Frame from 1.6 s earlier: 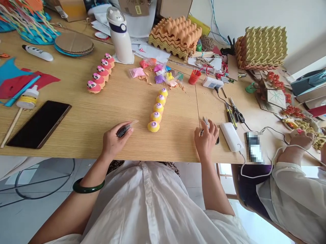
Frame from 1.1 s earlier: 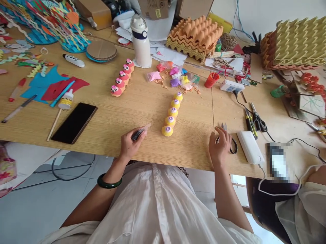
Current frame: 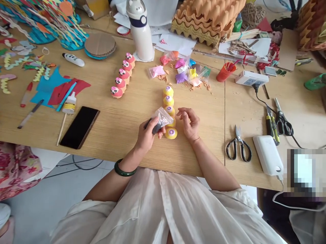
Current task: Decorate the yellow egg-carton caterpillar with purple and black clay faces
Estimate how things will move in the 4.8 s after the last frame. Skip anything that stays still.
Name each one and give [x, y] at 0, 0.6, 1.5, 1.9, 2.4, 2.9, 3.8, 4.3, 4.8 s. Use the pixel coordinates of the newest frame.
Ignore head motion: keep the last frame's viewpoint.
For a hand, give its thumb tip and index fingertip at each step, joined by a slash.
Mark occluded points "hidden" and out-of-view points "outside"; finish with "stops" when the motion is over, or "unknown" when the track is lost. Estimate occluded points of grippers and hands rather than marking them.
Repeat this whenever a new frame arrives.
small plastic bag of black clay: [159, 121] [163, 124] [163, 126] [166, 114] [162, 120] [163, 126] [161, 128] [160, 130] [159, 131]
left hand: [159, 116]/[161, 128] [162, 114]/[160, 129] [162, 116]/[159, 131] [161, 117]/[156, 117] [163, 124]/[161, 134] [169, 129]/[168, 110] [161, 128]/[163, 106] [164, 130]/[161, 102] [165, 127]/[159, 102]
right hand: [182, 111]/[177, 112] [173, 121]/[169, 123] [170, 124]/[168, 126] [173, 118]/[172, 120] [172, 120]/[171, 124] [168, 123]/[168, 126] [163, 132]/[154, 129] [161, 133]/[156, 131] [160, 132]/[157, 132]

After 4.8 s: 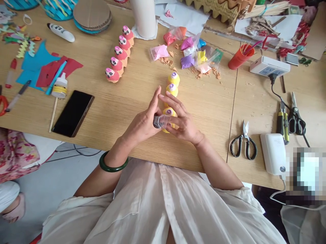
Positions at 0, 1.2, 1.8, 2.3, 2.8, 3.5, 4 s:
small plastic bag of black clay: [160, 122] [160, 119] [159, 118] [157, 116] [157, 115] [153, 112] [153, 115]
small piece of black clay: hidden [171, 116] [176, 109] [175, 111] [178, 110] [182, 108] [181, 110]
left hand: [167, 118]/[161, 89] [168, 122]/[160, 94] [164, 123]/[156, 94] [165, 119]/[154, 92] [165, 118]/[153, 92] [165, 117]/[157, 97] [163, 115]/[162, 113]
right hand: [161, 124]/[157, 123] [168, 116]/[165, 113] [178, 106]/[173, 104] [175, 107]/[172, 111] [169, 121]/[162, 119] [181, 102]/[176, 105] [180, 104]/[179, 107]

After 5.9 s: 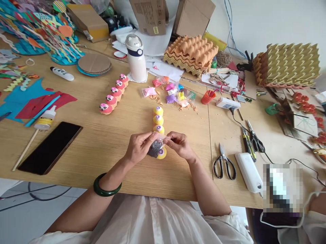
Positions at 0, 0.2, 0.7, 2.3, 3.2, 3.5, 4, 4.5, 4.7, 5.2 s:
small plastic bag of black clay: [156, 146] [159, 143] [191, 114] [196, 109] stops
left hand: [157, 133]/[157, 143] [163, 133]/[162, 139] [152, 124]/[156, 124] [153, 123]/[159, 126] [155, 127]/[160, 127] [165, 118]/[169, 116] [173, 125]/[175, 118] [171, 122]/[172, 122] [171, 123]/[174, 119] [172, 123]/[174, 120]
right hand: [163, 140]/[166, 144] [166, 136]/[168, 142] [197, 115]/[194, 121] [192, 120]/[191, 120] unknown

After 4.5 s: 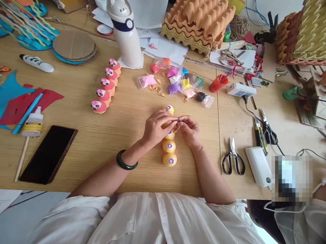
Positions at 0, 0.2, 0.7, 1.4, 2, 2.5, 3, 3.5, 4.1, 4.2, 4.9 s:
left hand: [176, 121]/[177, 120] [177, 121]/[179, 117] [178, 122]/[179, 118] [178, 123]/[180, 119] [179, 124]/[180, 116] [179, 124]/[180, 119] [177, 123]/[179, 122] [173, 118]/[176, 117] [174, 121]/[173, 116] [172, 124]/[171, 118] [176, 130]/[171, 134]

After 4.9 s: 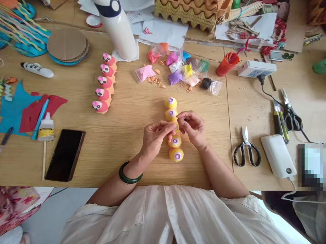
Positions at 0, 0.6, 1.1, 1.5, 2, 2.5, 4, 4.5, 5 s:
small piece of black clay: [185, 120] [182, 124] [177, 119] [175, 122] [175, 123] [176, 122] [173, 122] stops
left hand: [179, 125]/[174, 130] [165, 114]/[171, 128] [176, 127]/[175, 115] [177, 127]/[177, 122] [174, 122]/[173, 125] [173, 124]/[175, 119] [172, 120]/[172, 121] [169, 120]/[174, 116] [170, 121]/[171, 123]
right hand: [178, 120]/[177, 118] [174, 123]/[173, 126] [176, 118]/[176, 123] [174, 119]/[177, 129] [172, 125]/[171, 122] [175, 120]/[176, 127] [175, 121]/[174, 125] [173, 121]/[174, 125] [175, 118]/[172, 125]

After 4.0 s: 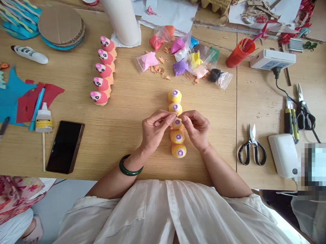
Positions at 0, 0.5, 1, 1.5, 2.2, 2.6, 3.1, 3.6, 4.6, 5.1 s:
left hand: [177, 115]/[177, 116] [173, 115]/[179, 111] [175, 115]/[175, 118] [173, 115]/[172, 120] [172, 114]/[177, 114] [175, 114]/[176, 116] [173, 113]/[174, 116] [174, 114]/[176, 115] [174, 114]/[176, 113] [171, 110]/[173, 111]
right hand: [180, 116]/[179, 120] [179, 116]/[179, 120] [181, 113]/[177, 120] [173, 123]/[177, 115] [178, 116]/[179, 118] [177, 117]/[178, 117] [175, 117]/[174, 119] [173, 119]/[174, 120] [175, 117]/[174, 119] [177, 113]/[177, 119]

